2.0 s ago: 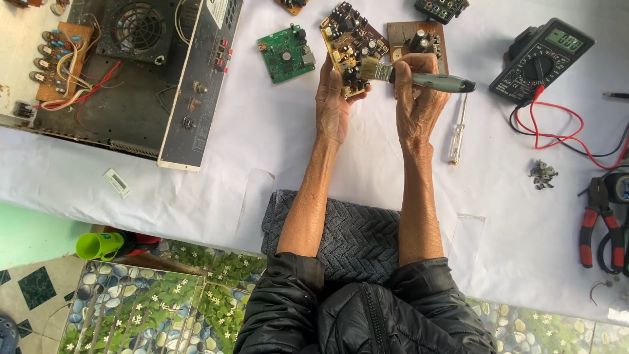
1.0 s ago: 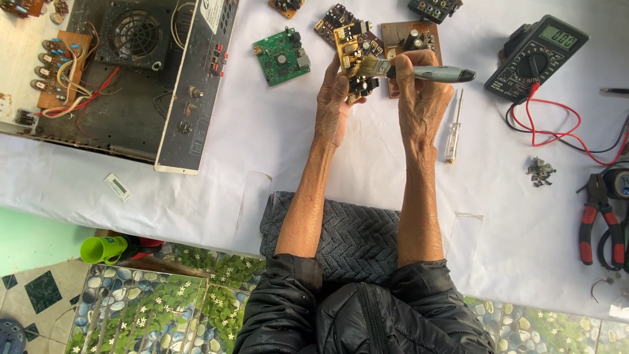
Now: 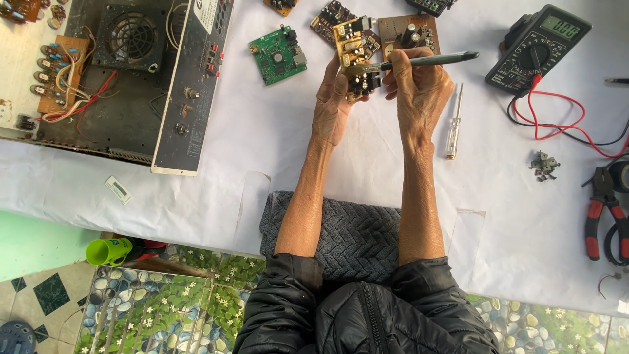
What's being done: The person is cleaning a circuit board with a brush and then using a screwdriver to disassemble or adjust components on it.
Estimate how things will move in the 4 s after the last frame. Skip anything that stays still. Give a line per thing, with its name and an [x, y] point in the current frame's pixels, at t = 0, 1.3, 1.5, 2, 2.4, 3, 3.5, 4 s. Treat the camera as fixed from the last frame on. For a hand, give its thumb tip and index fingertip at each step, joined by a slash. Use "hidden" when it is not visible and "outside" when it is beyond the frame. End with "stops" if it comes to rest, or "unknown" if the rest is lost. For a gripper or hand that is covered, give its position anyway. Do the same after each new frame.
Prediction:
yellow circuit board: [358, 58] [344, 69] stops
grey-handled paintbrush: [410, 63] [399, 49] [401, 48] [401, 52] [400, 51] [391, 56] stops
left hand: [342, 77]/[344, 48] [327, 71]/[327, 50] stops
right hand: [395, 48]/[391, 62] [403, 34]/[383, 35] [405, 33]/[387, 37] [395, 35]/[386, 43] [395, 33]/[384, 45] [380, 39]/[374, 50] [373, 42]/[368, 52] [375, 42]/[369, 51]

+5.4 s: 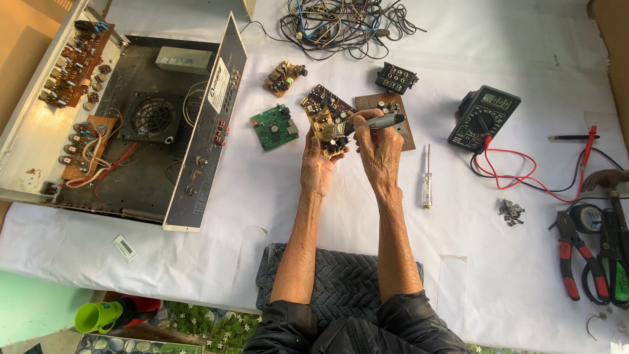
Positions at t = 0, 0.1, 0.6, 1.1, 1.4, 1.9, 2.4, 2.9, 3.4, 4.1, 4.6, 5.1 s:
grey-handled paintbrush: [361, 126] [361, 126] [361, 124] [360, 127] [361, 127] [358, 130] [359, 127] [352, 131] [359, 128] [357, 129] [375, 118] [370, 123]
right hand: [357, 116]/[353, 121] [356, 117]/[353, 120] [356, 118]/[352, 120] [356, 118]/[352, 122] [357, 117]/[357, 118] [364, 116]/[360, 124] [359, 117]/[357, 124] [351, 123]/[348, 127] [352, 126]/[352, 123] [360, 119]/[356, 122] [381, 112]/[372, 114] [369, 116]/[364, 123]

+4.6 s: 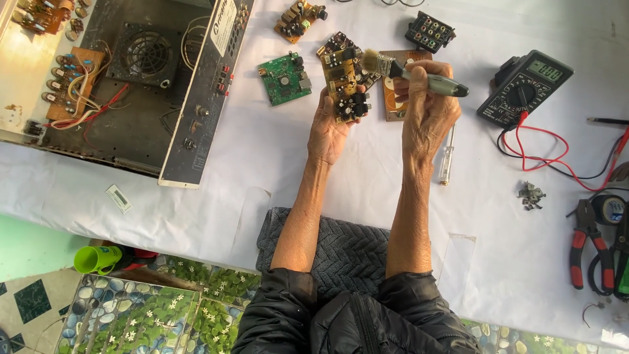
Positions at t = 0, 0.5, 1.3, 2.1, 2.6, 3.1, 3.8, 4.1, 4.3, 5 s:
grey-handled paintbrush: [413, 75] [403, 80] [407, 82] [374, 96] [386, 94] [383, 95] [382, 103] [385, 100] [398, 96] [385, 93]
right hand: [422, 67]/[408, 70] [405, 72]/[396, 81] [405, 80]/[397, 81] [368, 97]/[370, 95] [374, 93]/[372, 93] [378, 90]/[380, 92] [370, 97]/[371, 103] [385, 90]/[380, 98] [399, 89]/[389, 97] [386, 88]/[376, 97]

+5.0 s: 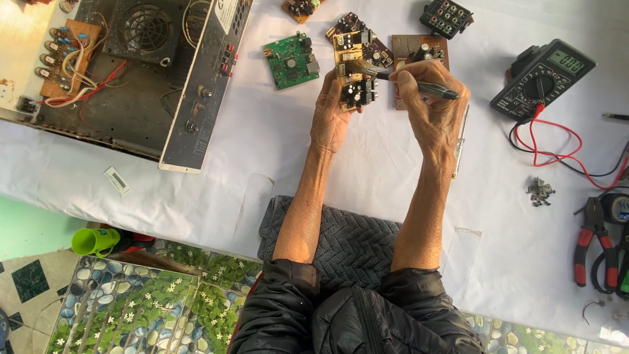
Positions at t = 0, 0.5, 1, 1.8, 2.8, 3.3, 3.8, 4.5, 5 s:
grey-handled paintbrush: [403, 80] [405, 82] [399, 78] [408, 77] [410, 83] [414, 81] [420, 75] [415, 72] [430, 72]
right hand: [405, 75]/[393, 84] [403, 78]/[394, 83] [405, 75]/[394, 83] [411, 71]/[400, 76] [409, 69]/[397, 83] [423, 60]/[407, 81] [412, 66]/[415, 74] [398, 59]/[408, 73] [426, 56]/[430, 71]

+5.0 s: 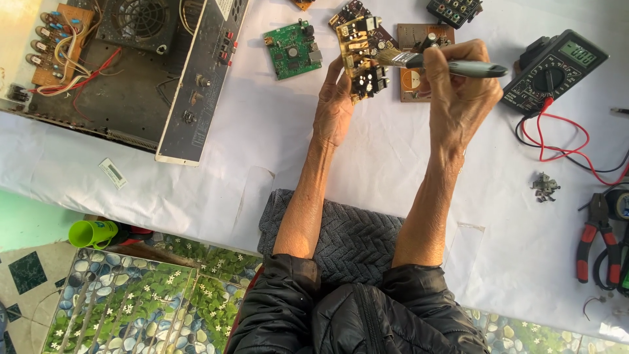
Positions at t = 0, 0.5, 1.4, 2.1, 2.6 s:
yellow circuit board: [361, 59] [354, 60] [353, 67] stops
grey-handled paintbrush: [438, 64] [439, 70] [438, 66] [426, 68] [420, 70]
right hand: [435, 47]/[438, 63] [436, 44]/[437, 69] [433, 49]/[431, 68] [419, 53]/[418, 66] [409, 59]/[409, 76]

